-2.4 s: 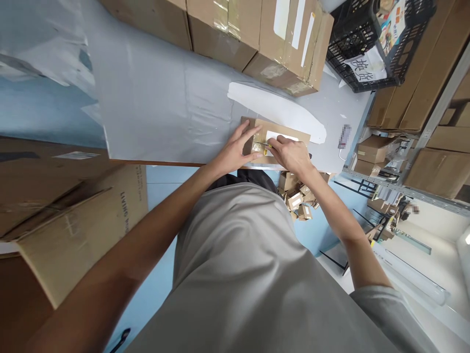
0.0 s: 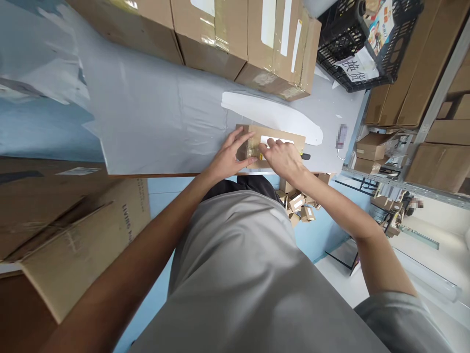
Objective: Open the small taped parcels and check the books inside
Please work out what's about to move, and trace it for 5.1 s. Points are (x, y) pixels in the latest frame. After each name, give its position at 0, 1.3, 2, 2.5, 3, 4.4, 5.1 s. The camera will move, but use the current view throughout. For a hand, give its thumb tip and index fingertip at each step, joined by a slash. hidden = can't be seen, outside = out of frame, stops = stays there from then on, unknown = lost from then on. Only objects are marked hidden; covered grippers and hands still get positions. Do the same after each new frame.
small taped cardboard box: (272, 148) (265, 149) (264, 150) (256, 150) (282, 157) stops
black and yellow utility knife: (283, 153) (308, 154) (309, 154) (296, 162) (310, 154) (269, 169) (265, 175)
left hand: (260, 160)/(254, 134) (254, 148)/(241, 130) (251, 148)/(240, 131) (215, 143)/(206, 125) unknown
right hand: (273, 150)/(267, 150) (301, 153)/(295, 153) (307, 147)/(302, 156) (297, 144)/(288, 156) (310, 151)/(300, 158) (269, 175)/(267, 163) (266, 183)/(263, 177)

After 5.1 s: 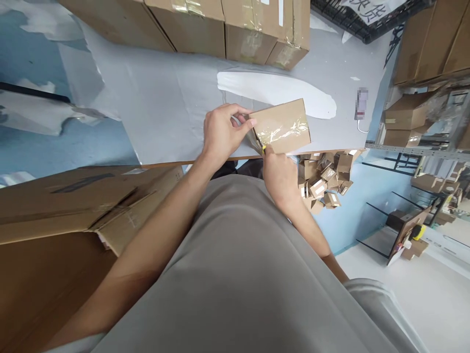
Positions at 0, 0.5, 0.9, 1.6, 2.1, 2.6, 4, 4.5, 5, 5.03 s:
small taped cardboard box: (279, 129) (281, 128) (279, 125) (282, 116) (278, 117) (280, 119) (243, 131) (277, 125) (276, 120) (276, 121)
black and yellow utility knife: (264, 149) (278, 159) (313, 136) (310, 130) (308, 129) hidden (289, 121) (318, 122) (275, 126) (272, 127)
left hand: (254, 122)/(251, 116) (257, 113)/(249, 113) (258, 103)/(250, 99) (299, 123)/(298, 122) (296, 126)/(299, 122) (300, 125)/(300, 119) (203, 125)/(185, 113) unknown
right hand: (265, 157)/(263, 152) (280, 161)/(279, 159) (308, 137)/(307, 142) (309, 131)/(302, 131) (307, 131)/(301, 134) unknown

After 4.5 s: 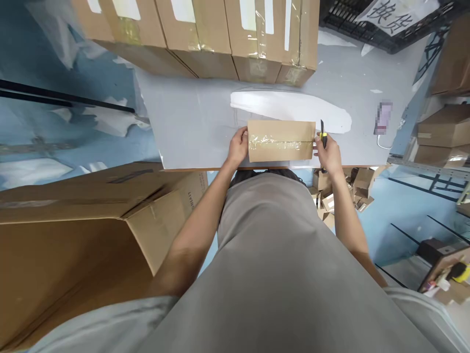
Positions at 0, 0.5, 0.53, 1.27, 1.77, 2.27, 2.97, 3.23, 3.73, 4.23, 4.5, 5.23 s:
small taped cardboard box: (281, 141) (277, 139) (277, 140) (277, 139) (279, 136) (278, 138) (270, 139) (265, 140) (271, 125) (279, 137) stops
black and yellow utility knife: (324, 140) (274, 146) (272, 146) (272, 142) (315, 139) (331, 140) (320, 141) (308, 142) (319, 141) (319, 143) (304, 151) (262, 153)
right hand: (316, 132)/(315, 135) (270, 146)/(273, 143) (267, 147)/(270, 144) (269, 143)/(266, 139) (296, 144)/(298, 139) (314, 142)/(311, 139) (319, 141)/(312, 139) (300, 142)/(300, 145) (301, 136)/(304, 138) (304, 140)/(310, 137) (298, 151)/(299, 148) (259, 158)/(261, 156)

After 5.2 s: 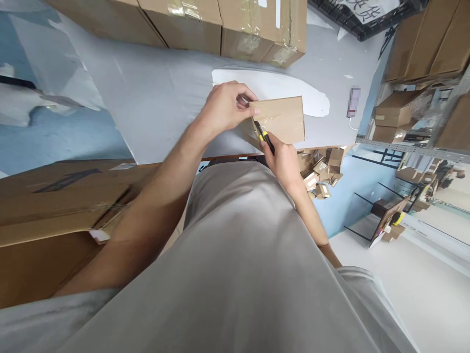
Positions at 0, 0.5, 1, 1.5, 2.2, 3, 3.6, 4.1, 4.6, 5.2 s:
black and yellow utility knife: (264, 137) (261, 145) (265, 157) (310, 142) (312, 123) (308, 127) (305, 126) (313, 160) (308, 128) (308, 124)
left hand: (256, 111)/(255, 104) (263, 109)/(259, 107) (260, 109)/(258, 106) (289, 120)/(294, 116) (298, 134)/(305, 127) (296, 138)/(303, 128) (298, 138)/(301, 129) (294, 144)/(300, 130) (293, 143)/(300, 130) (293, 137)/(293, 129)
right hand: (264, 142)/(262, 140) (265, 152)/(265, 151) (266, 164)/(266, 160) (306, 145)/(301, 144) (304, 127)/(297, 127) (302, 131)/(301, 128) (302, 130)/(302, 127) (313, 159)/(312, 157) (301, 132)/(302, 124) (303, 134)/(296, 132)

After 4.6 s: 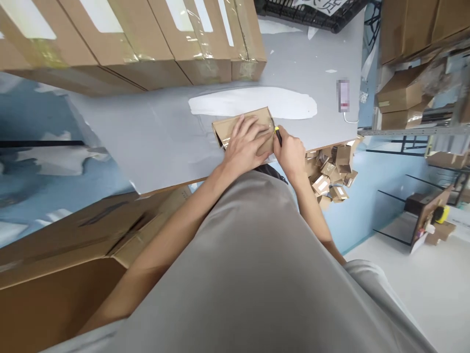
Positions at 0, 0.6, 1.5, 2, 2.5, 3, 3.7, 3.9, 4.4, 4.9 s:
small taped cardboard box: (244, 133) (245, 132) (244, 135) (218, 148) (224, 139) (248, 132) (248, 124) (247, 129) stops
black and yellow utility knife: (278, 132) (276, 129) (299, 115) (299, 124) stops
green book in white foam sleeve: hidden hidden hidden (241, 151) (236, 149) (240, 141) (246, 132) stops
left hand: (270, 150)/(276, 136) (269, 144)/(269, 136) (230, 139)/(201, 125) (180, 151)/(157, 142) (174, 141)/(166, 134) (212, 129)/(208, 126) (237, 155)/(239, 154) (240, 161)/(242, 160) (240, 150)/(239, 148) (210, 148)/(208, 144)
right hand: (274, 138)/(277, 129) (279, 139)/(274, 138) (299, 124)/(301, 114) (264, 128)/(261, 134) (256, 122)/(252, 131) (274, 124)/(274, 123) (267, 108)/(267, 96) (261, 113)/(264, 98) (259, 123)/(269, 93) (284, 125)/(288, 114)

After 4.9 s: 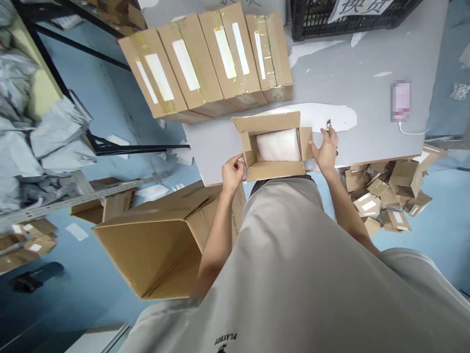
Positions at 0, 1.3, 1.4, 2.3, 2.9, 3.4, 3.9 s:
small taped cardboard box: (273, 146) (257, 154) (257, 155) (259, 156) (263, 148) (282, 131) (307, 132)
green book in white foam sleeve: (278, 146) (262, 149) (261, 150) (255, 155) (240, 155) (237, 152) (252, 151)
left hand: (243, 159)/(244, 156) (281, 152)/(280, 149) (282, 152)/(280, 148) (263, 156)/(252, 147) (227, 164)/(220, 152) (211, 162)/(201, 153) (209, 156)/(206, 141)
right hand: (311, 140)/(318, 128) (293, 141)/(296, 140) (288, 144)/(294, 145) (299, 148)/(297, 149) (303, 144)/(303, 145) (312, 132)/(311, 134) (292, 139)/(283, 132)

